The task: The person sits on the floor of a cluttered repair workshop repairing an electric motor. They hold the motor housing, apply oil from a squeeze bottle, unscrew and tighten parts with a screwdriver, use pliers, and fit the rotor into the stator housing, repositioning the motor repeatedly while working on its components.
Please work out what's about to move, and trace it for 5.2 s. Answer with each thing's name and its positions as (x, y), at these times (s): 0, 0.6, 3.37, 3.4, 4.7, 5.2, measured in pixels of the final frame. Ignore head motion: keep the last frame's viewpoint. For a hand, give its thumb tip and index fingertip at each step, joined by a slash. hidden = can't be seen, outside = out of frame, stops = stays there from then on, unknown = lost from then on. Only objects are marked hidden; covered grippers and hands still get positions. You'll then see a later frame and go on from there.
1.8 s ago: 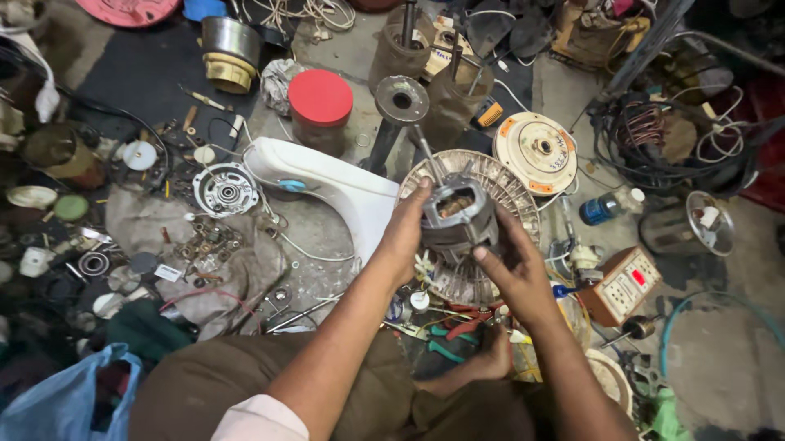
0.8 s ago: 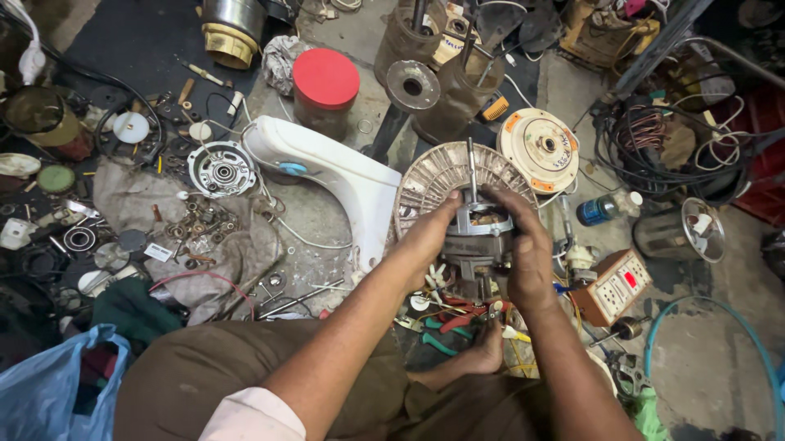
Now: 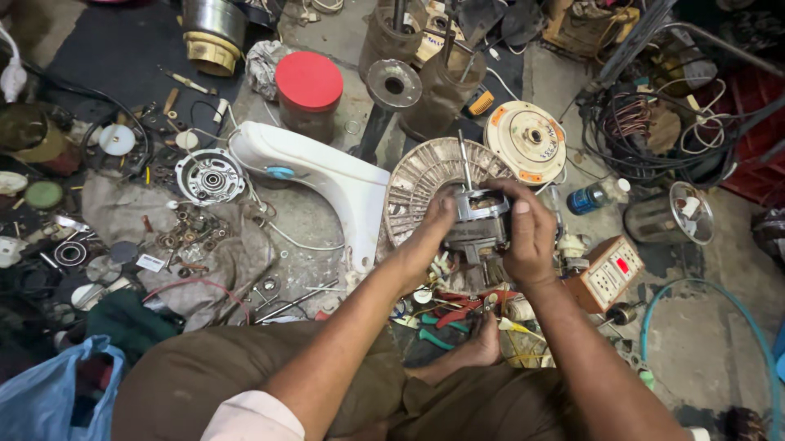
grey metal electric motor with shaft: (477, 223) (469, 221) (471, 245) stops
screwdriver with green handle and yellow sleeve: hidden hidden hidden hidden outside (547, 430)
left hand: (452, 203)/(460, 190) (493, 250)/(446, 187) (370, 434)/(357, 417) (370, 434)/(357, 417) (310, 339)/(295, 318) (291, 354)/(275, 327)
right hand: (522, 201)/(494, 185) (499, 195)/(484, 183) outside outside outside outside

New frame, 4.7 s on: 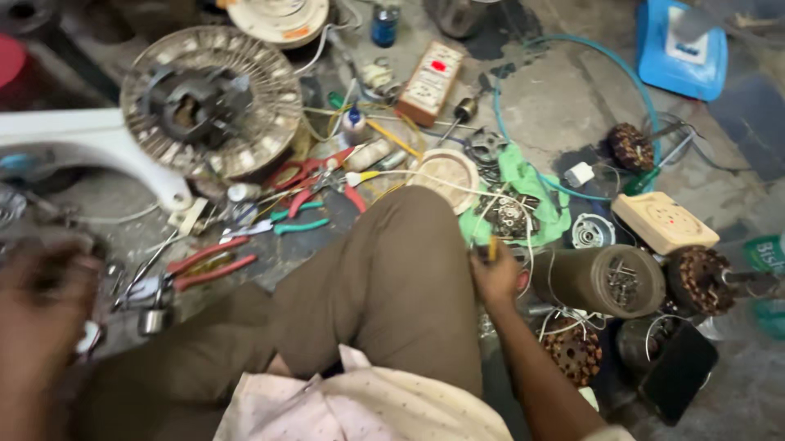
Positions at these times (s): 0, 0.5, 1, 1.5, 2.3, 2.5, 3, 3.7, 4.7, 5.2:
screwdriver with green handle and yellow sleeve: (493, 250) (451, 234) (515, 236) hidden hidden hidden (324, 162) (325, 159) (278, 185) (272, 196)
small metal screw: hidden hidden hidden hidden hidden hidden hidden hidden (199, 220) (235, 209)
left hand: (98, 268)/(86, 262) (177, 305)/(155, 293) (181, 299)/(162, 288) (176, 294)/(153, 287) (185, 311)/(161, 307) (186, 306)/(163, 304) (69, 266)/(74, 262) (144, 295)/(145, 285) (208, 214)/(198, 213) (230, 211)/(232, 204)
right hand: (467, 249)/(487, 232) (455, 244)/(459, 245) (498, 228)/(505, 228) (480, 244)/(482, 235) (451, 179)/(458, 177) (439, 142)/(444, 142) (307, 166)/(310, 154) (306, 168)/(310, 157) (251, 205)/(244, 185) (246, 204)/(246, 207)

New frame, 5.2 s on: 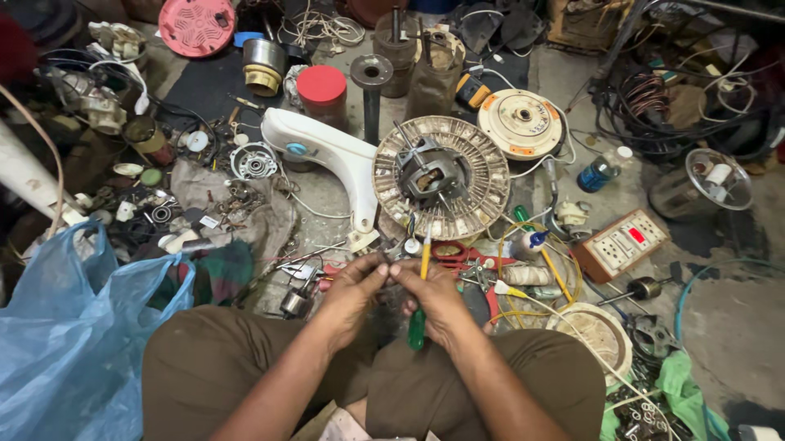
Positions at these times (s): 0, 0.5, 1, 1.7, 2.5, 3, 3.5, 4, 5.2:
screwdriver with green handle and yellow sleeve: (423, 274) (465, 192) (464, 194) (455, 192) (468, 228) (463, 224) stops
small metal screw: (390, 268) (430, 193) hidden hidden hidden hidden hidden hidden hidden
left hand: (387, 268)/(390, 262) (426, 203)/(417, 136) (429, 201)/(419, 141) (431, 202)/(423, 142) (432, 190)/(434, 172) (432, 187)/(433, 173) (436, 198)/(430, 143) stops
right hand: (400, 270)/(397, 271) (441, 191)/(449, 182) (439, 194)/(447, 186) (437, 183)/(449, 183) (475, 249)/(478, 228) (467, 249)/(472, 226) (476, 233)/(482, 239) (474, 234)/(478, 242) (469, 237)/(488, 235)

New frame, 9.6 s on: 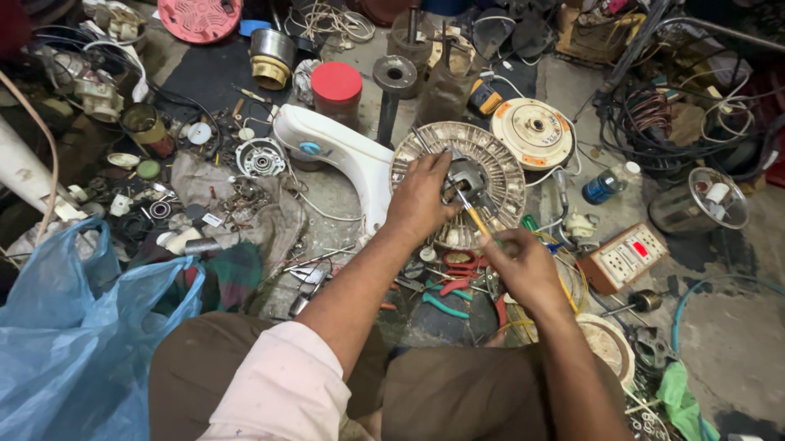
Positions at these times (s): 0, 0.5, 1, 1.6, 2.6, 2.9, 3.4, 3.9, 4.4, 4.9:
right hand: (490, 237)/(496, 249) (493, 238)/(499, 251) (478, 243)/(499, 245) (480, 241)/(498, 238) (483, 240)/(496, 245) (475, 245)/(500, 238) (483, 236)/(490, 250) (481, 241)/(500, 243) (482, 240)/(496, 251) (481, 238)/(484, 235)

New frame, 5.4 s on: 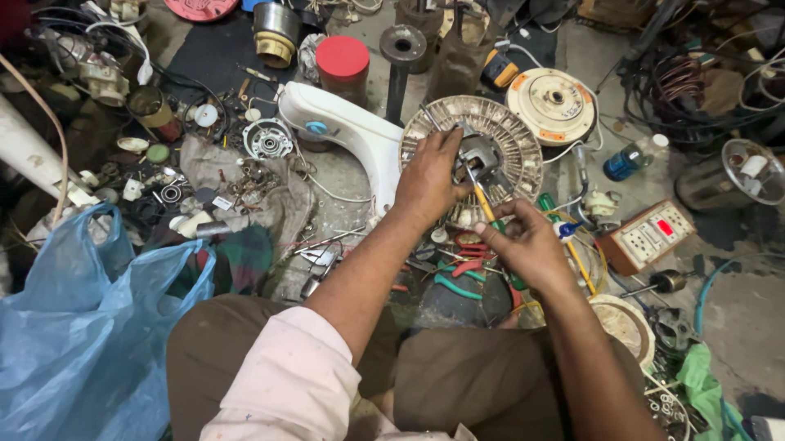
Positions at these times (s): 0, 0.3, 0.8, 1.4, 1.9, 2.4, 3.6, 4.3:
screwdriver with green handle and yellow sleeve: (488, 211) (490, 206) (487, 210) (488, 207) (500, 206) (513, 203) (482, 229) (458, 262)
left hand: (469, 191)/(458, 126) (469, 190)/(458, 127) (467, 191)/(457, 128) (467, 189)/(454, 128) (475, 188)/(460, 130) (479, 185)/(462, 124) (298, 302)/(297, 288) (418, 271)/(424, 258)
right hand: (479, 222)/(491, 218) (500, 215)/(492, 216) (490, 218)/(489, 223) (499, 221)/(505, 213) (504, 202)/(497, 218) (515, 216)/(522, 211) (483, 244)/(487, 240) (431, 270)/(432, 262)

